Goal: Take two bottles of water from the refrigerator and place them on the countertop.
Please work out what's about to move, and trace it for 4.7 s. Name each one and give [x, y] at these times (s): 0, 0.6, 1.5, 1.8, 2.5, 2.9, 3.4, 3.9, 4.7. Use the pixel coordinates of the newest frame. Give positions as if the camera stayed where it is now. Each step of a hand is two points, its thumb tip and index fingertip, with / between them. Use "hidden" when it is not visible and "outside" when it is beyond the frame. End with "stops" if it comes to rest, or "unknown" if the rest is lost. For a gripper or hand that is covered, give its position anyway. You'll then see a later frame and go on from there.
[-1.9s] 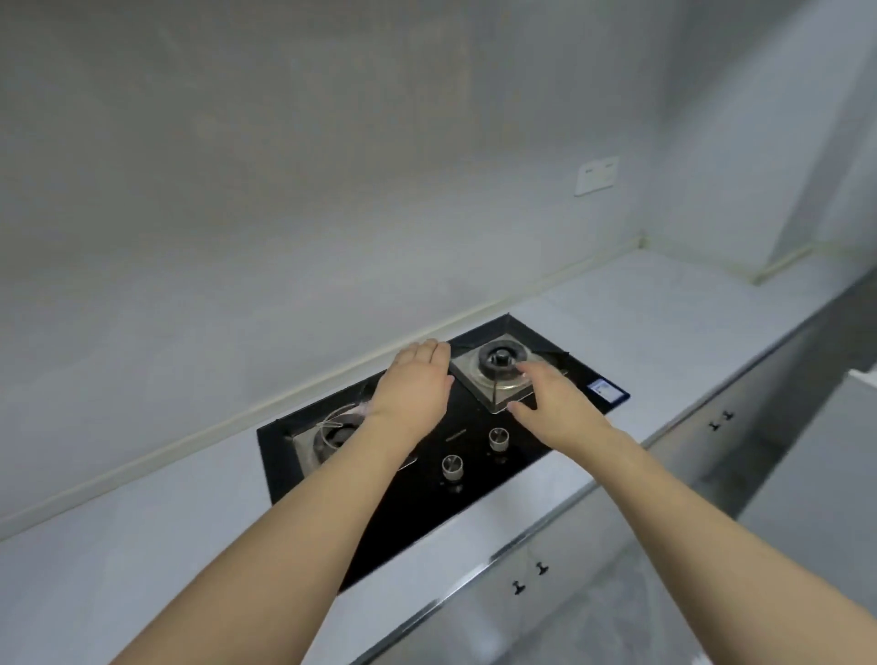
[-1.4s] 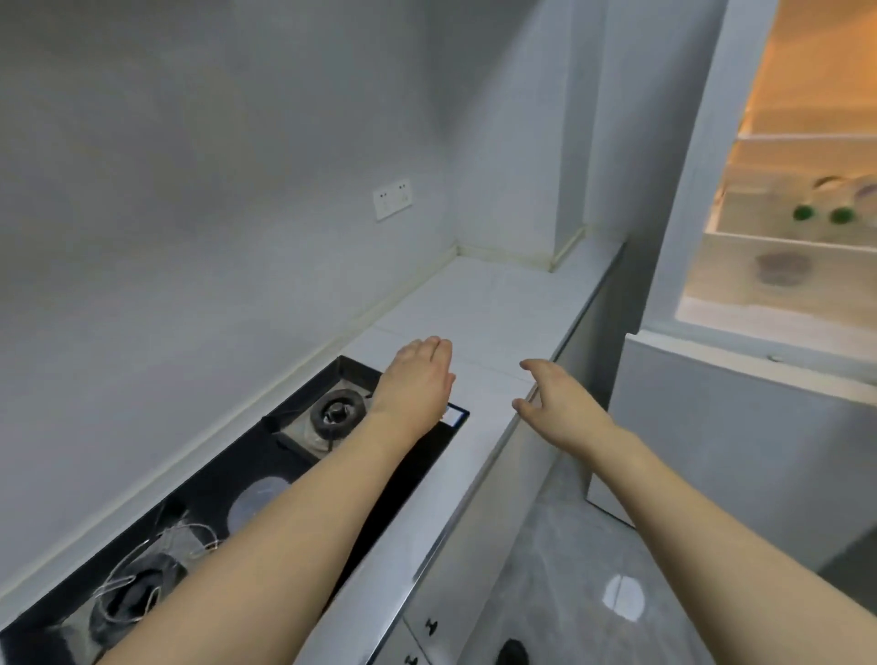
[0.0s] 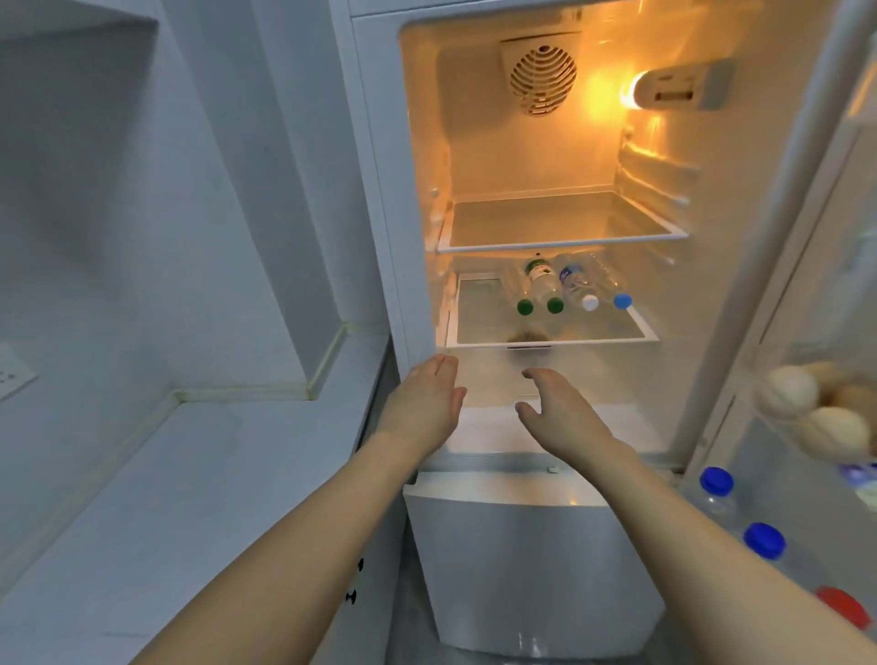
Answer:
unlabeled clear bottle with green cap: [517, 285] [517, 285] [517, 287] [510, 287] [507, 291] [503, 311] [446, 364] [291, 545] hidden
green-capped bottle with green and white label: [544, 282] [544, 282] [544, 275] [544, 277] [553, 287] [563, 303] [521, 333] [381, 502] hidden
left hand: [461, 383]/[453, 363] [506, 329]/[493, 324] [528, 298]/[516, 313] [516, 297]/[507, 310] [511, 299]/[507, 314] [489, 306]/[493, 319] [420, 331]/[408, 361] [255, 488]/[224, 530] unknown
right hand: [519, 400]/[525, 368] [561, 335]/[563, 321] [545, 298]/[551, 307] [543, 292]/[552, 310] [558, 285]/[550, 311] [584, 300]/[587, 313] [547, 305]/[549, 319] [359, 464]/[389, 446] unknown

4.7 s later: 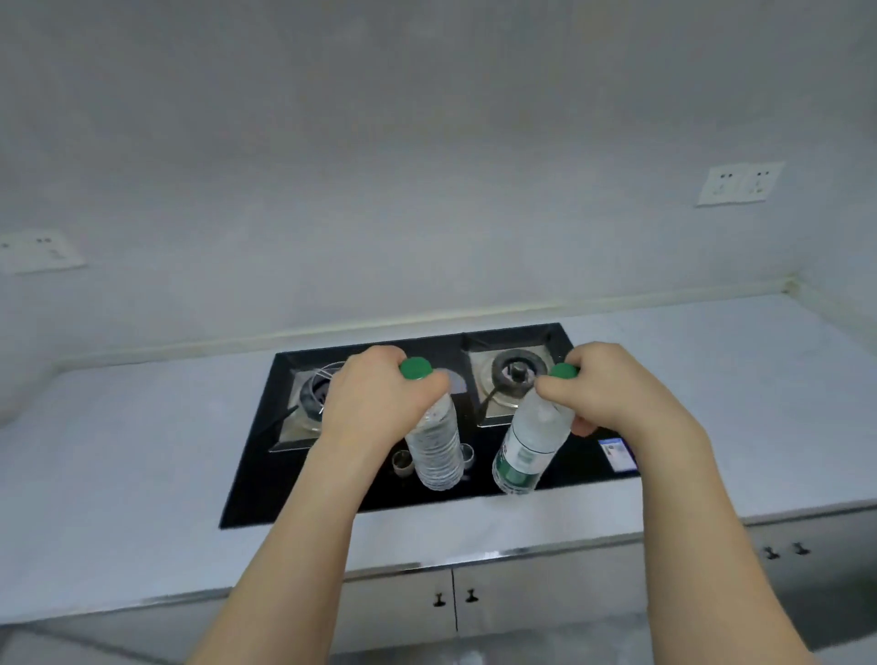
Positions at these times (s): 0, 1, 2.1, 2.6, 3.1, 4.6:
unlabeled clear bottle with green cap: [433, 435] [135, 380] outside outside outside outside
green-capped bottle with green and white label: [532, 437] [198, 338] outside outside outside outside
left hand: [439, 374]/[405, 390] [145, 352]/[106, 370] outside outside outside [115, 329]/[116, 307]
right hand: [542, 386]/[568, 395] [241, 318]/[266, 315] outside outside outside [144, 337]/[165, 312]

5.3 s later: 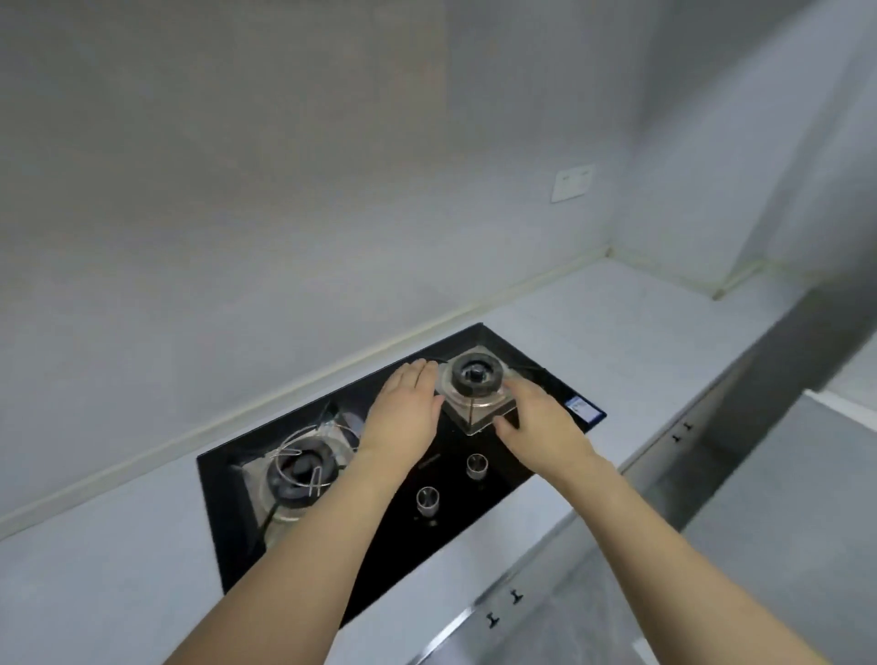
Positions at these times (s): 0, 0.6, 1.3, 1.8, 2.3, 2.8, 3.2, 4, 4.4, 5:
left hand: [441, 389]/[432, 352] [716, 379]/[717, 348] [840, 311]/[842, 289] outside outside outside outside outside outside outside
right hand: [496, 414]/[501, 378] [780, 418]/[797, 386] outside outside outside outside outside outside outside outside

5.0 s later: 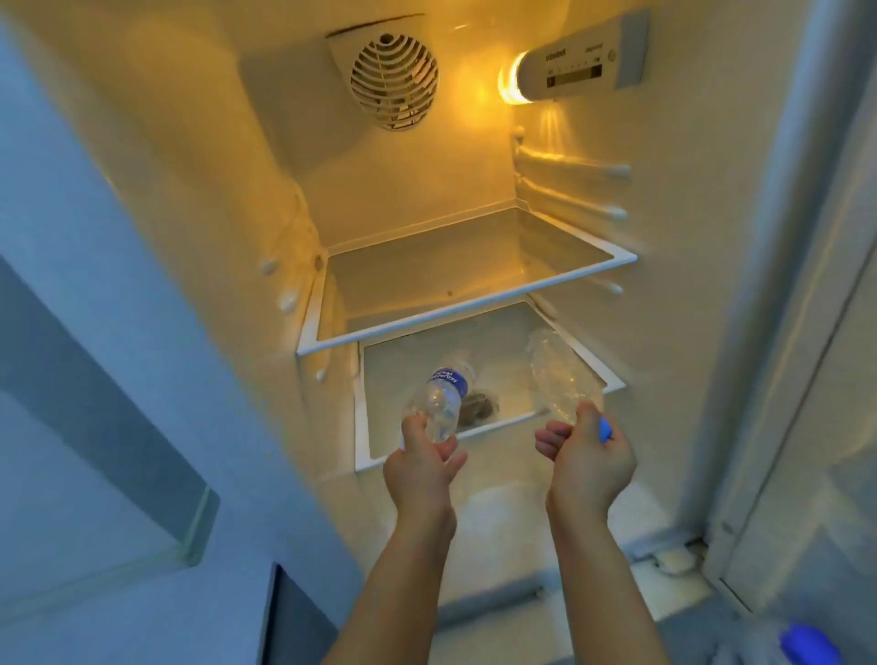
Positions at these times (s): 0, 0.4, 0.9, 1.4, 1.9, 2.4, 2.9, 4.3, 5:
white-capped bottle with blue label: [441, 398] [380, 538] outside hidden hidden hidden hidden hidden hidden
unlabeled clear bottle with blue cap: [565, 380] [554, 483] outside outside hidden hidden hidden hidden hidden
left hand: [420, 415]/[432, 423] [327, 542]/[348, 573] outside unknown
right hand: [585, 407]/[569, 415] [585, 513]/[569, 511] outside outside unknown

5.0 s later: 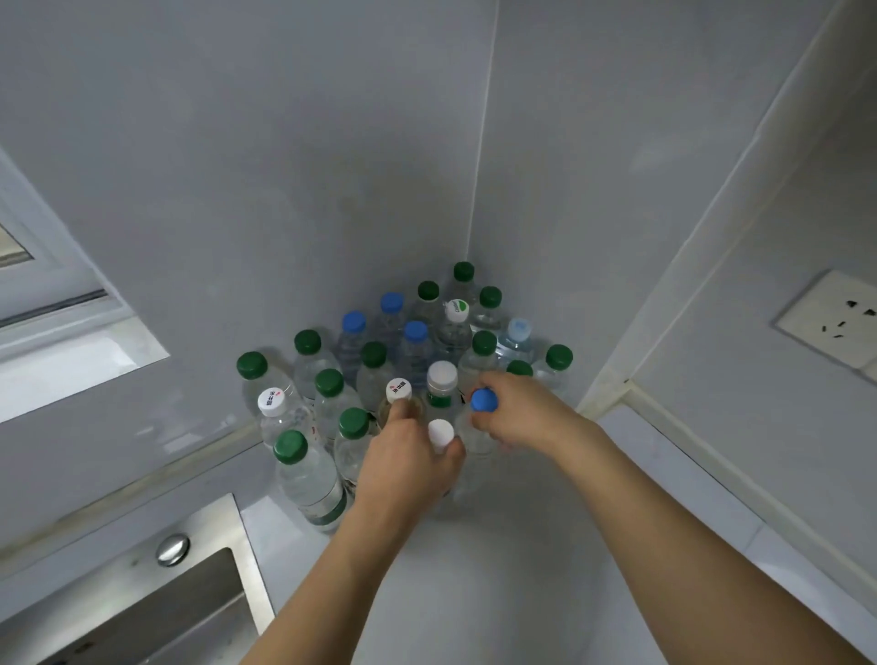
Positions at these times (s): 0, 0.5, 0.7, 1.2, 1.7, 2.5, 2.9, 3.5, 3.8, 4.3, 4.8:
white-capped bottle with blue label: [441, 473] [438, 468] [429, 455] stops
left hand: [451, 430]/[429, 428] [455, 435]/[427, 434] [449, 456]/[422, 451] [605, 545]/[589, 492] outside unknown
right hand: [473, 415]/[476, 404] [476, 425]/[482, 391] [504, 456]/[523, 400] [688, 603]/[717, 544] outside unknown

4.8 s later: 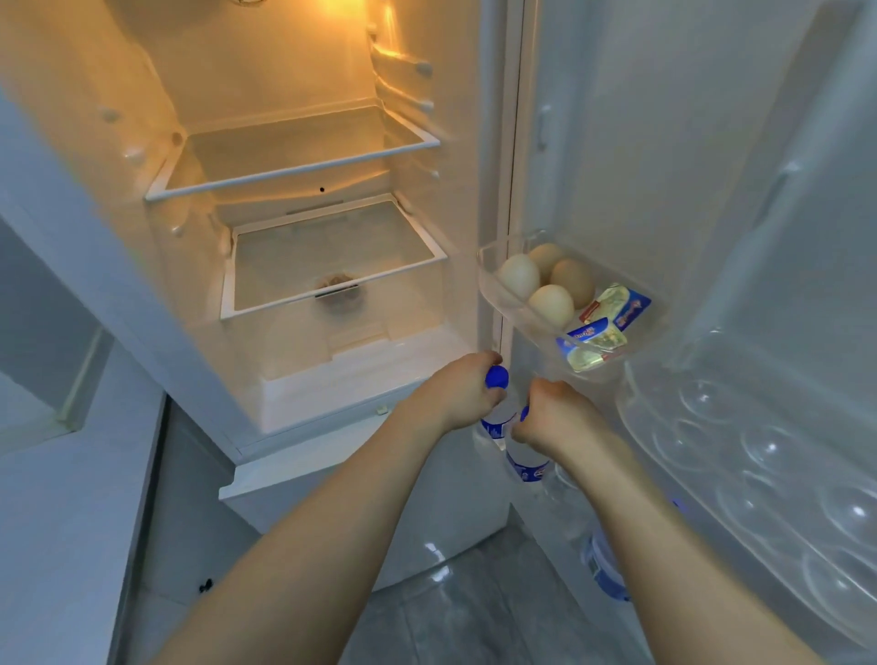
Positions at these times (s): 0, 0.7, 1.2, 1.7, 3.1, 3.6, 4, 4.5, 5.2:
bottle with dark blue cap and blue label: [496, 411] [470, 375] [281, 468] outside hidden hidden hidden hidden hidden
bottle with dark blue cap and blue label: [528, 452] [531, 402] [366, 432] outside hidden hidden hidden hidden hidden
left hand: [499, 388]/[495, 371] [460, 363]/[451, 348] [252, 442]/[237, 442] outside unknown
right hand: [525, 418]/[533, 404] [533, 378]/[543, 388] [374, 403]/[386, 399] [155, 649]/[157, 652] unknown

